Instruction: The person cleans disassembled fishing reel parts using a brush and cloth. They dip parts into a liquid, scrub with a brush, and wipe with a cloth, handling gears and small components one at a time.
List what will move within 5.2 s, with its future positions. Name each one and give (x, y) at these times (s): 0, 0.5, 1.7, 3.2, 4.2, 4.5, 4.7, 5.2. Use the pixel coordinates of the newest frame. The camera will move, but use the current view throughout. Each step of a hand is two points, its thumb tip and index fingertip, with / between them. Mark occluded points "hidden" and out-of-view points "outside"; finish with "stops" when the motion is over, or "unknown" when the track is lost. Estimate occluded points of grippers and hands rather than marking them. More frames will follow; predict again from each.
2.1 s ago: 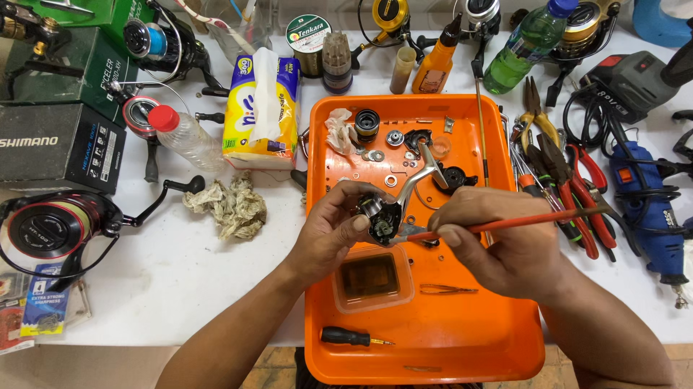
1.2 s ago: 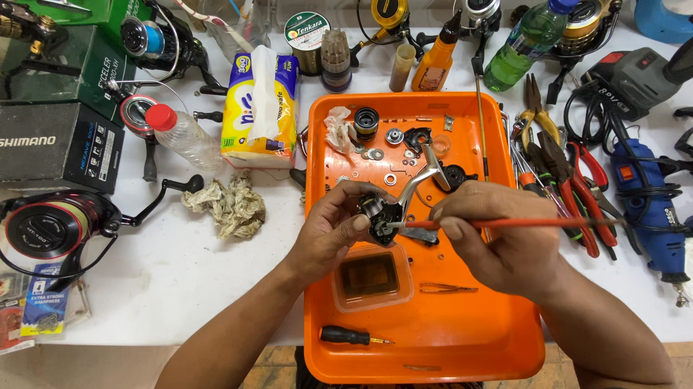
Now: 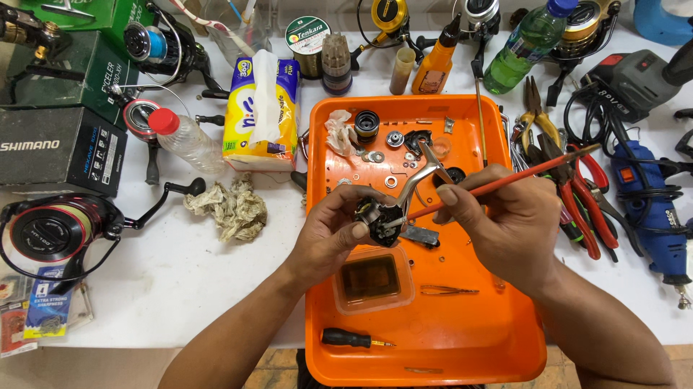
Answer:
black and silver fishing reel body: (389, 216) (391, 217) (380, 209) (361, 211) (378, 245) (376, 246) (384, 245) (384, 241)
red-handled paintbrush: (493, 186) (484, 181) (549, 126) hidden (470, 222) (468, 224) (468, 226) (462, 242)
left hand: (363, 227)/(378, 197) (367, 230)/(378, 198) (356, 216)/(375, 189) (387, 242)/(376, 186) (408, 266)/(410, 243) (411, 268)/(408, 240) (416, 273)/(406, 230) (413, 272)/(402, 222)
right hand: (445, 192)/(445, 199) (439, 184)/(442, 200) (531, 140)/(520, 114) (478, 191)/(457, 169) (459, 219)/(455, 209) (456, 219)/(454, 208) (451, 219)/(454, 208) (449, 231)/(447, 218)

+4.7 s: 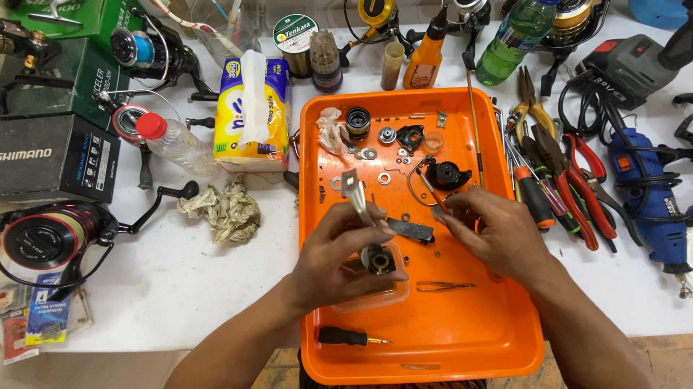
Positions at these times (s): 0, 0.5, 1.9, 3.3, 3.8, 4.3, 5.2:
black and silver fishing reel body: (371, 244) (371, 240) (367, 246) (350, 219) (345, 230) (365, 227) (356, 209)
red-handled paintbrush: (460, 221) (455, 237) (452, 238) (453, 237) (453, 237) (455, 233) (492, 231)
left hand: (405, 271)/(392, 228) (401, 270)/(388, 221) (404, 276)/(396, 246) (327, 232)/(352, 175) (313, 222)/(355, 177) (329, 227)/(361, 171) (328, 219)/(355, 177)
right hand: (443, 215)/(445, 203) (442, 227)/(440, 214) (442, 233)/(439, 222) (440, 227)/(439, 219) (438, 226)/(440, 219) (443, 223)/(441, 212) (490, 217)/(471, 210)

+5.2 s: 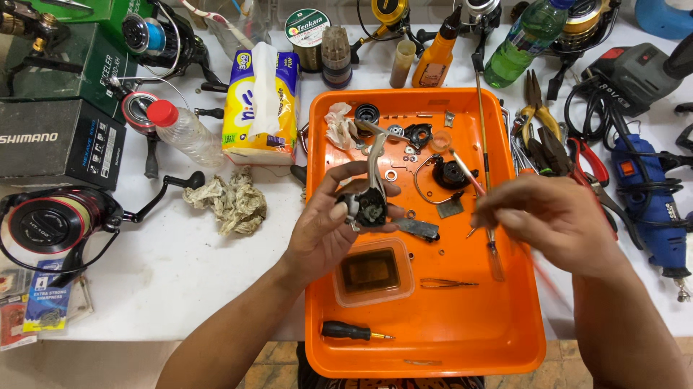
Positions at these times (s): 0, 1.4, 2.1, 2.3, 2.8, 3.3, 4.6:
black and silver fishing reel body: (369, 201) (370, 216) (362, 198) (358, 194) (366, 200) (381, 219) (379, 205)
red-handled paintbrush: (504, 227) (457, 243) (457, 239) (460, 233) (543, 224) (502, 169) (473, 175)
left hand: (343, 209)/(369, 170) (338, 235)/(367, 182) (325, 193)/(360, 170) (324, 190)/(360, 161) (337, 204)/(365, 158) (349, 220)/(386, 175) (374, 216)/(382, 180)
right hand: (502, 213)/(482, 206) (439, 220)/(441, 217) (443, 222)/(443, 218) (443, 220)/(440, 206) (508, 207)/(500, 202) (466, 152)/(438, 143) (418, 179)/(425, 165)

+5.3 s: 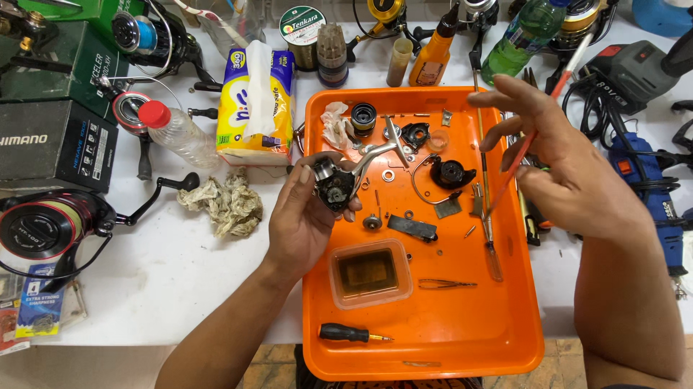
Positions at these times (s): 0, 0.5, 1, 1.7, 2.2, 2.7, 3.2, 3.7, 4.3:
black and silver fishing reel body: (338, 184) (334, 180) (333, 181) (331, 181) (322, 181) (349, 189) (352, 199) (361, 201) (384, 219)
red-handled paintbrush: (538, 124) (522, 116) (523, 106) (491, 120) stops
left hand: (307, 173)/(334, 159) (304, 173)/(328, 157) (303, 173)/(329, 158) (299, 173)/(328, 156) (293, 169)/(321, 157) (324, 183)/(340, 173) (326, 174)/(361, 173) (344, 195)/(363, 185) (364, 206)/(381, 195)
right hand: (542, 178)/(497, 82) (526, 132)/(487, 69) (514, 98)/(521, 98) (479, 116)/(492, 107) (473, 112)/(501, 102) (433, 156)/(430, 148) (410, 170)/(405, 173) (414, 169)/(406, 161) (429, 165)/(424, 173)

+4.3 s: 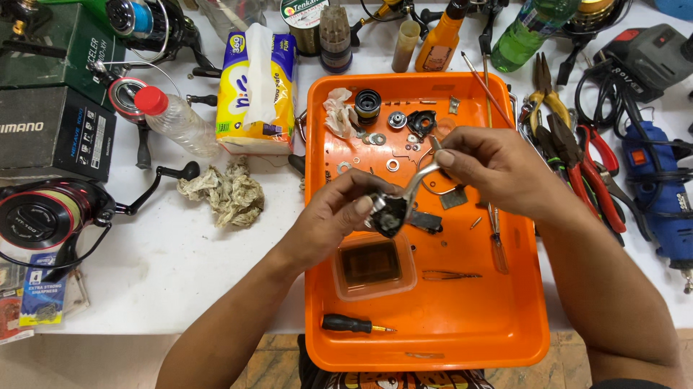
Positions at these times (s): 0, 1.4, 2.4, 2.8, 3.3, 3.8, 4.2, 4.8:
black and silver fishing reel body: (391, 211) (459, 304) stops
round metal drive gear with shaft: hidden (377, 213) (387, 215) (393, 222) (401, 231) (401, 246) (388, 271) (374, 266)
left hand: (369, 197)/(387, 185) (369, 220)/(385, 212) (387, 218)/(387, 196) (393, 212)/(389, 210) (405, 242)/(408, 216) (408, 258)/(407, 229) (390, 292)/(398, 261) (378, 282)/(373, 267)
right hand: (438, 154)/(432, 163) (462, 257)/(481, 259) (396, 228)/(404, 206) (394, 222)/(400, 210) (406, 246)/(409, 237) (426, 250)/(422, 242) (539, 129)/(519, 141) (495, 101)/(508, 98)

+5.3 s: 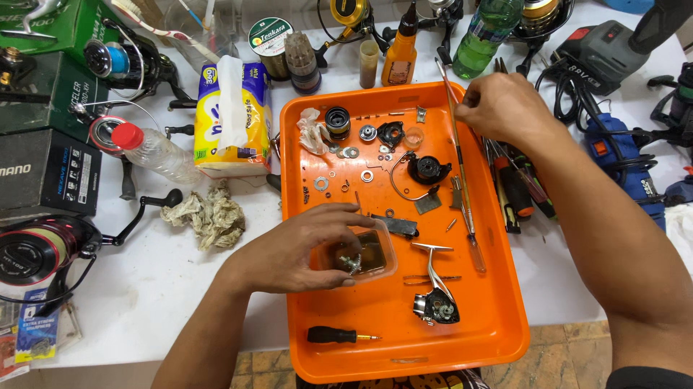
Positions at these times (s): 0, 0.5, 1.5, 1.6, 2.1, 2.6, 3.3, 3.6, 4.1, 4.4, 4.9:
red-handled paintbrush: (460, 124) (476, 125) (436, 177) stops
round metal drive gear with shaft: (351, 263) (338, 261) (330, 256) (331, 256) (334, 254) (343, 243) (346, 251) hidden hidden hidden hidden
long brown wooden paintbrush: (460, 155) (460, 155) (460, 155) (460, 155) (460, 155) (459, 151) (519, 191) (471, 208) (462, 217) (461, 218) (465, 229)
left hand: (358, 281)/(363, 252) (338, 277)/(345, 255) (330, 271)/(335, 246) (331, 272)/(336, 247) (335, 271)/(341, 247) (348, 260)/(349, 230) (350, 264)/(353, 232) (347, 243)/(338, 249) (366, 236)/(354, 227) (365, 240)/(354, 232) (356, 242)/(352, 233)
right hand: (459, 113)/(468, 116) (464, 118)/(479, 123) (430, 172)/(451, 175) (431, 174)/(452, 175) (432, 156)/(454, 156) (452, 132)/(463, 129) (463, 212)/(459, 204) (437, 226)/(434, 220) (427, 235)/(424, 224) (427, 236)/(423, 225) (423, 242)/(422, 231)

